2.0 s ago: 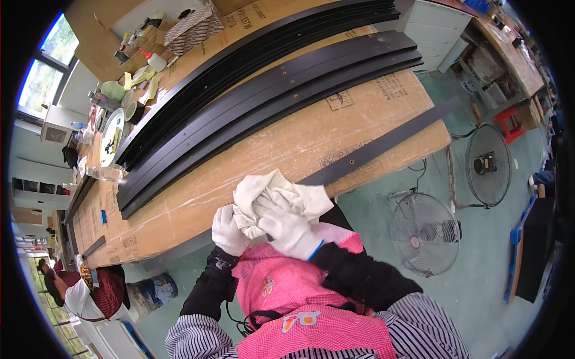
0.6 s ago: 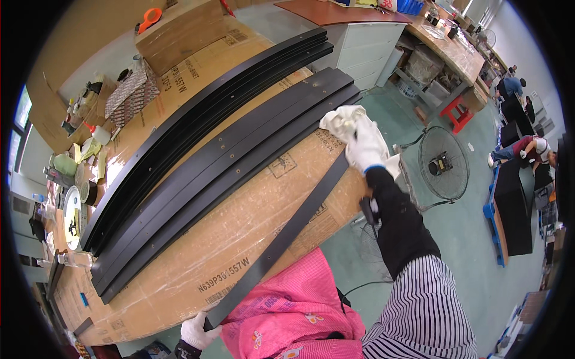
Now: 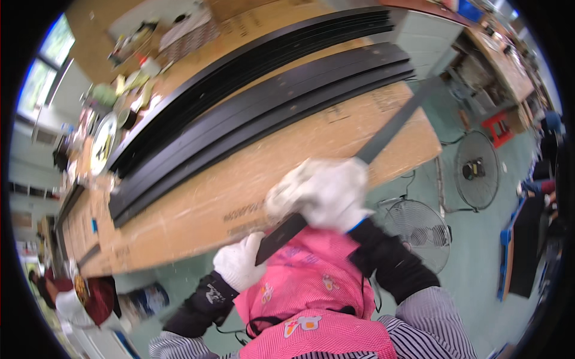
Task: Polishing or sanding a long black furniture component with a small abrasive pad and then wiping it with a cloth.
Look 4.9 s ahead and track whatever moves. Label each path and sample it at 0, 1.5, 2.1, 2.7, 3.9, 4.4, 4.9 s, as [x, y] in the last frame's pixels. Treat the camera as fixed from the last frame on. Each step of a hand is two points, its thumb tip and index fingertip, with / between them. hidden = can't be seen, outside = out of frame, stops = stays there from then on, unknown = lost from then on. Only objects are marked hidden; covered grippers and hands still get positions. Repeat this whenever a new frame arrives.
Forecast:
long flat black strip: [367, 154] [341, 179] [320, 194] [307, 215] [310, 201] [327, 192] [306, 198]
off-white cloth: [301, 187] [384, 116] [336, 158] [357, 160] [242, 241] [397, 128] [299, 165]
left hand: [263, 261]/[259, 236] [237, 273]/[242, 276] [230, 279]/[197, 243] [231, 294]/[202, 250] [235, 280]/[194, 234] [226, 286]/[213, 258] [173, 307]/[167, 298]
right hand: [305, 202]/[300, 198] [397, 104]/[403, 100] [340, 178]/[342, 157] [386, 150]/[388, 137] [286, 267]/[281, 264] [399, 127]/[410, 117] [319, 176]/[312, 171]

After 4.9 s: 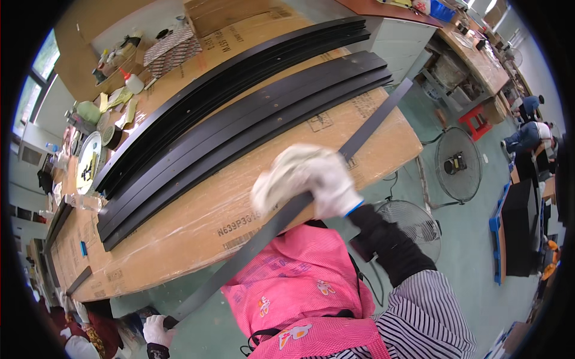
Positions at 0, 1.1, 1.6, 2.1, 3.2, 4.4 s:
long flat black strip: [295, 208] [306, 211] [320, 195] [304, 226] [331, 202] [305, 226]
off-white cloth: [289, 175] [257, 168] [269, 184] [259, 154] [258, 160] [258, 160]
left hand: [173, 329]/[165, 320] [252, 297]/[235, 279] [261, 296]/[244, 277] [254, 312]/[238, 301] [233, 329]/[218, 317] [200, 347]/[187, 331]
right hand: [309, 185]/[302, 180] [286, 132]/[299, 123] [262, 212]/[264, 200] [303, 171]/[299, 172] [297, 200]/[290, 193] [391, 139]/[389, 132]

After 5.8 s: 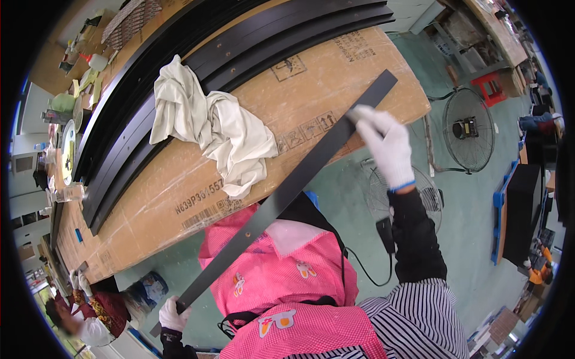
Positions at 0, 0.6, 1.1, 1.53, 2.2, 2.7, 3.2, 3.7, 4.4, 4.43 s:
long flat black strip: [286, 195] [282, 194] [294, 189] [302, 172] [315, 164] [313, 162] [317, 158] [327, 142] [332, 134] [330, 136]
small abrasive pad: [354, 115] [365, 100] [329, 135] [278, 204] [357, 108] [325, 138] [325, 139] [294, 170] [315, 147] [303, 160]
left hand: [190, 309]/[177, 299] [198, 291]/[182, 278] [223, 281]/[205, 262] [258, 246]/[241, 222] [262, 250]/[242, 219] [243, 264]/[229, 245] [262, 250]/[243, 221] [258, 252]/[245, 227] stops
right hand: [359, 127]/[353, 117] [367, 115]/[364, 104] [336, 151]/[332, 143] [292, 209]/[284, 204] [356, 118]/[353, 111] [331, 155]/[326, 145] [329, 150]/[328, 138] [302, 183]/[298, 172] [321, 157]/[320, 144] [310, 170]/[306, 157]

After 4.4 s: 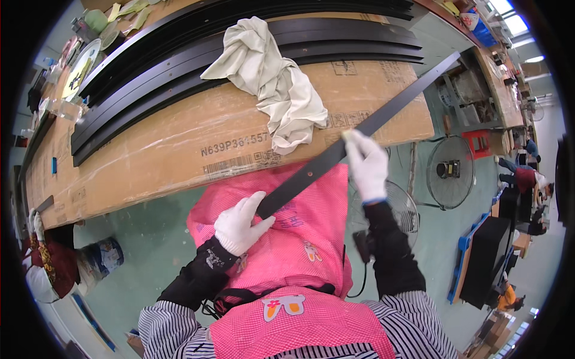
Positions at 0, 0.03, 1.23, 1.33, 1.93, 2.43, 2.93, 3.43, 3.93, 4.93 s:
long flat black strip: [367, 127] [365, 129] [356, 138] [356, 137] [353, 140] [354, 139] [353, 138] [355, 138] [354, 139] [377, 121]
small abrasive pad: [347, 136] [336, 143] [270, 211] [283, 193] [281, 202] [282, 200] [277, 201] [266, 214] [276, 202] hidden
left hand: [271, 221]/[260, 191] [271, 221]/[260, 192] [275, 217]/[267, 193] [275, 217]/[267, 193] [275, 218]/[267, 194] [273, 219]/[266, 192] [273, 219]/[267, 193] [273, 220]/[267, 196] [272, 220]/[267, 196] [303, 217]/[289, 176]
right hand: [350, 145]/[351, 135] [339, 153]/[339, 142] [280, 215]/[273, 205] [293, 201]/[287, 189] [290, 209]/[284, 197] [291, 209]/[286, 195] [287, 211]/[282, 198] [282, 214]/[276, 204] [286, 208]/[279, 199] [335, 128]/[331, 125]

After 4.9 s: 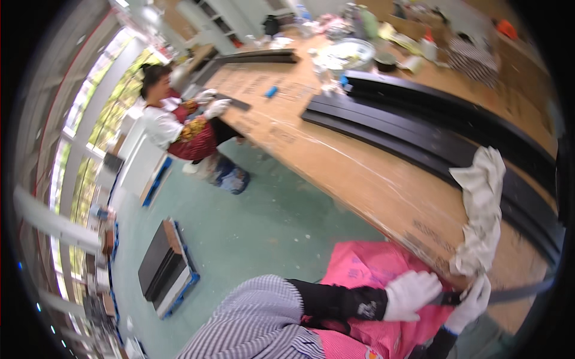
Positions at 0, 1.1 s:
left hand: [412, 317]/[435, 285] [424, 294]/[449, 286]
right hand: [481, 278]/[480, 274] [487, 284]/[493, 278]

